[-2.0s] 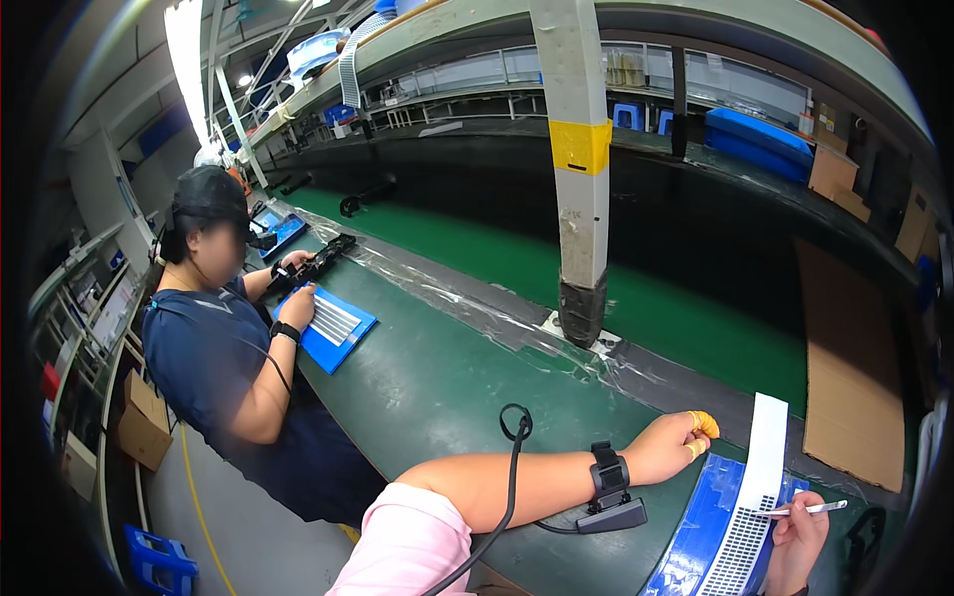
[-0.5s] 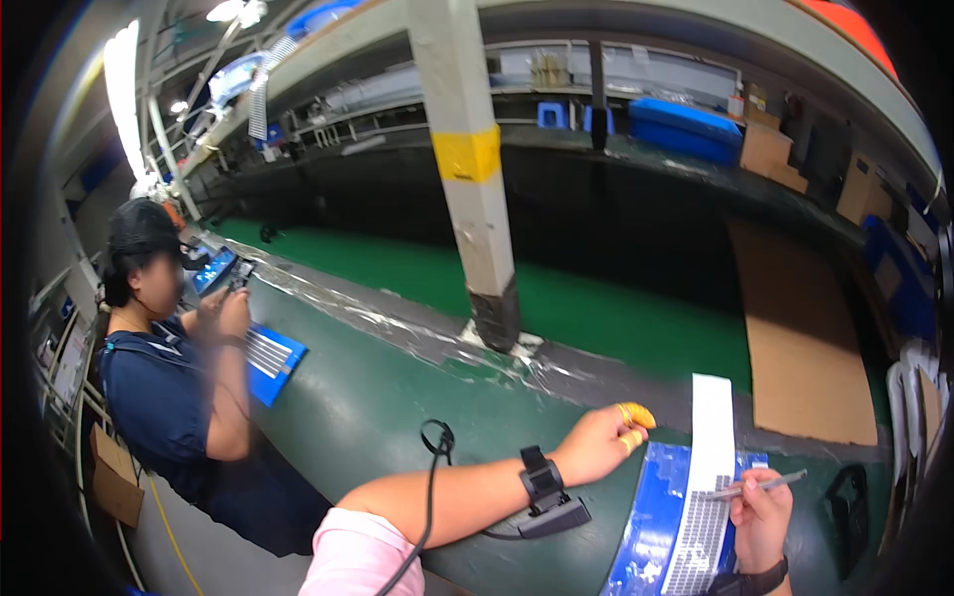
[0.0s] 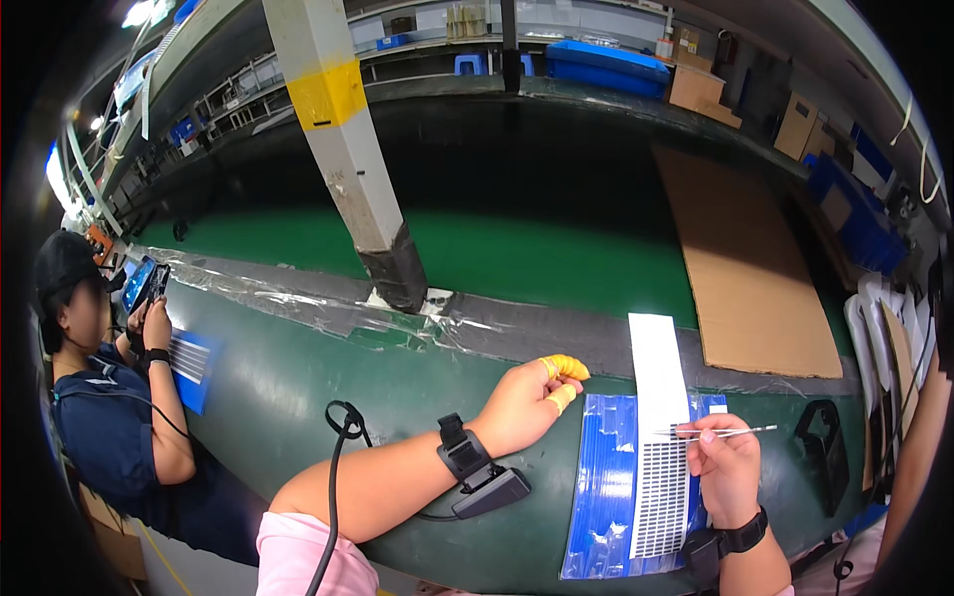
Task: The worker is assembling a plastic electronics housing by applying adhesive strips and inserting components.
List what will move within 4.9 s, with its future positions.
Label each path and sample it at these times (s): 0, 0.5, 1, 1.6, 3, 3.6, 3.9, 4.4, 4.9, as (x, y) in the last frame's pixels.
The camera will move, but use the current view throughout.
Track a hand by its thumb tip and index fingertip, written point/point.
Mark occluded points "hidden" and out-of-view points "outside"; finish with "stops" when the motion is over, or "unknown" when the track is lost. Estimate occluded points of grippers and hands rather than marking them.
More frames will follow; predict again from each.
metal tweezers: (718, 432) (766, 423) (746, 415) (745, 419) (684, 454) (509, 507) (509, 500) (497, 486) (497, 482)
left hand: (572, 390)/(582, 374) (572, 390)/(581, 376) (559, 391)/(570, 375) (557, 393)/(569, 378) (573, 433)/(579, 409) (593, 459)/(600, 426) (603, 444)/(622, 424) (560, 479)/(581, 463) (574, 474)/(594, 458)
right hand: (707, 432)/(702, 423) (745, 412)/(742, 407) (734, 409)/(730, 406) (725, 416)/(727, 414) (613, 477)/(604, 451) (477, 503)/(462, 483) (484, 518)/(460, 481) (467, 511)/(464, 453) (469, 511)/(464, 456)

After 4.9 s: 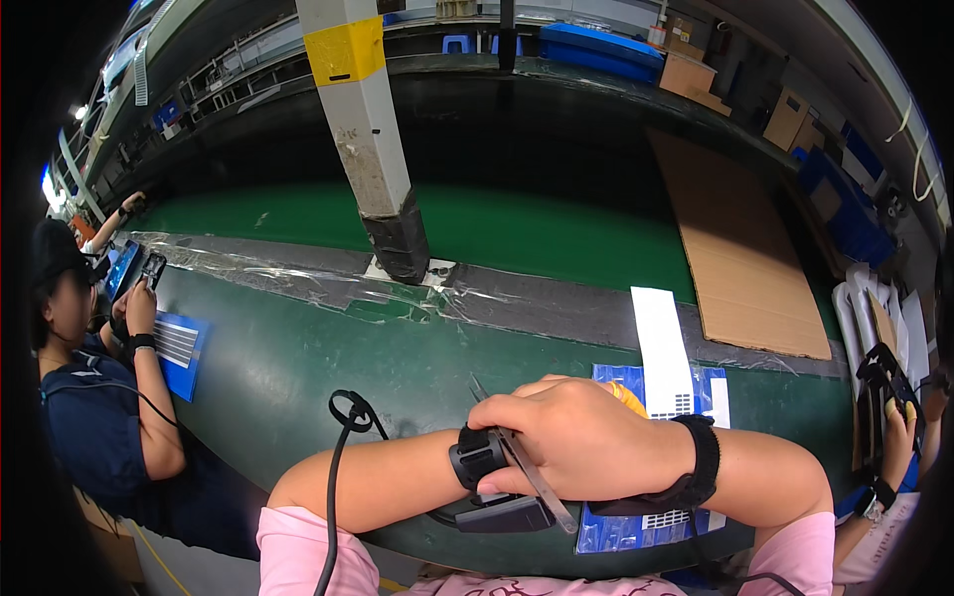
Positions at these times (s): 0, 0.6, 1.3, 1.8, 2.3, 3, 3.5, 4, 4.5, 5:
metal tweezers: (520, 456) (533, 440) (528, 438) (730, 350) (740, 382) (737, 385) (737, 384) (739, 385) (746, 384) (737, 381)
left hand: (589, 446)/(606, 429) (610, 440)/(624, 424) (617, 423)/(628, 411) (606, 409)/(618, 403) (651, 415)/(673, 387) (648, 442)/(681, 382) (649, 439)/(679, 380) (653, 431)/(681, 379) (657, 429)/(681, 382) (647, 419)/(675, 374)
right hand: (492, 488)/(485, 430) (489, 445)/(486, 428) (491, 447)/(487, 429) (725, 340)/(702, 336) (718, 376)/(720, 367) (716, 382)/(715, 375) (714, 382)/(712, 376) (721, 382)/(717, 374) (737, 380)/(736, 376) (729, 373)/(731, 373)

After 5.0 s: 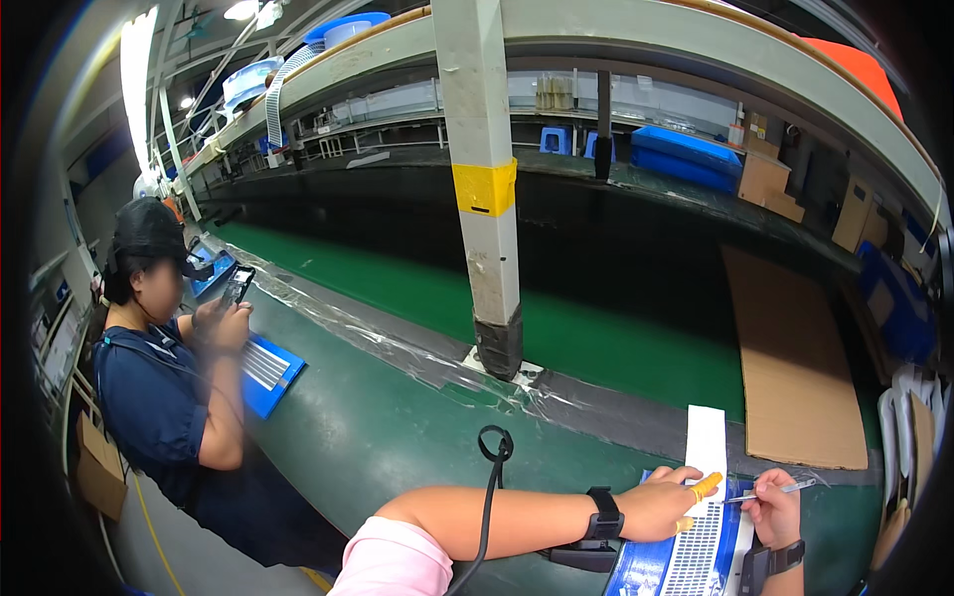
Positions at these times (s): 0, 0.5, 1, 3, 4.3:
left hand: (682, 521)/(714, 484) (679, 520)/(712, 485) (680, 518)/(713, 485) (685, 512)/(707, 487) (432, 357)/(440, 358)

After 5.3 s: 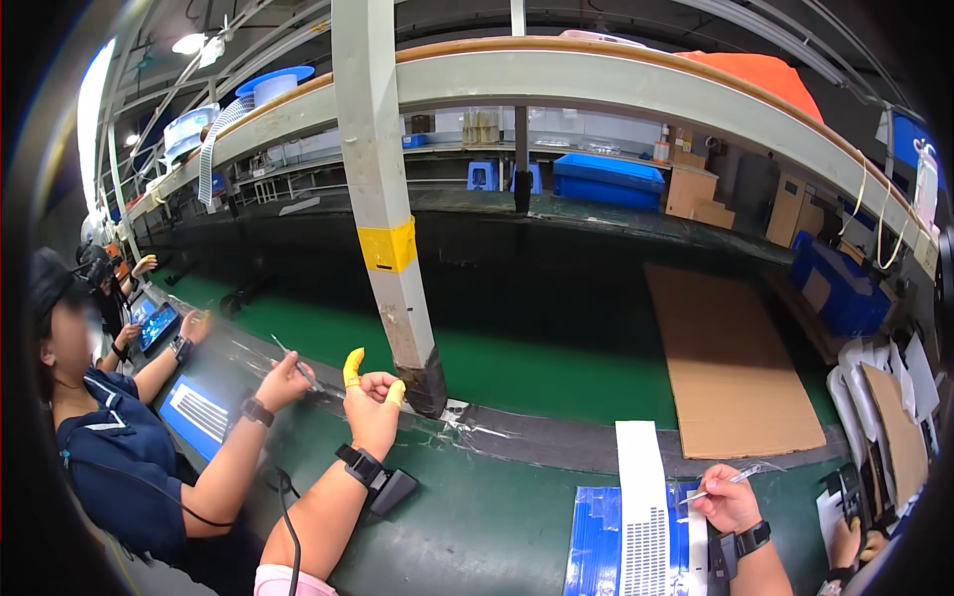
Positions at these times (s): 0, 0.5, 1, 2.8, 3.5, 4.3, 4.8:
left hand: (400, 385)/(365, 353) (400, 384)/(374, 364) (389, 378)/(359, 355) (382, 361)/(362, 333) (386, 374)/(353, 340) (401, 383)/(366, 346) (406, 392)/(373, 354)

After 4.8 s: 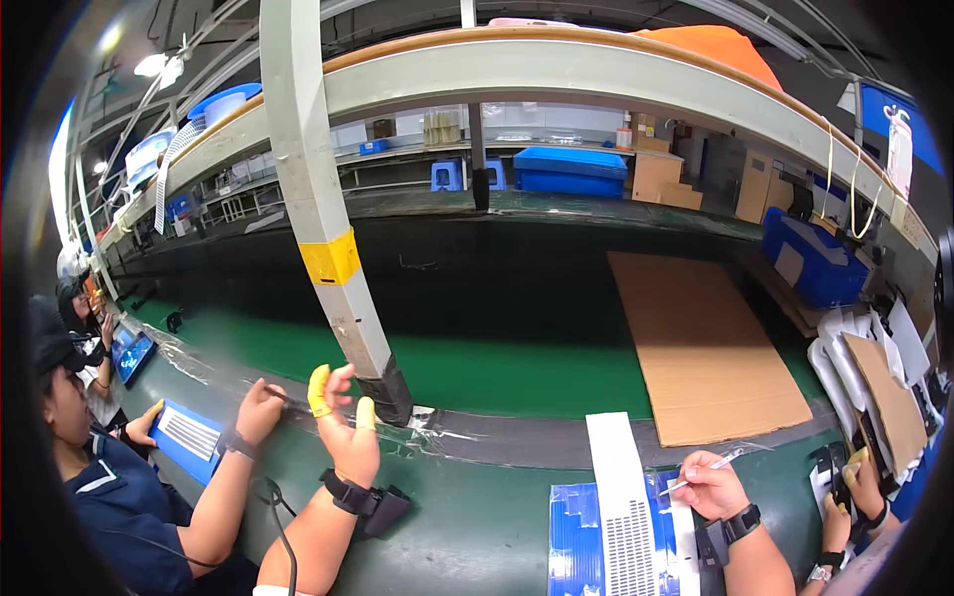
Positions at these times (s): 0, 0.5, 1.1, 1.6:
left hand: (371, 401)/(336, 365) (406, 415)/(355, 368) (400, 414)/(346, 369) (400, 413)/(347, 367)

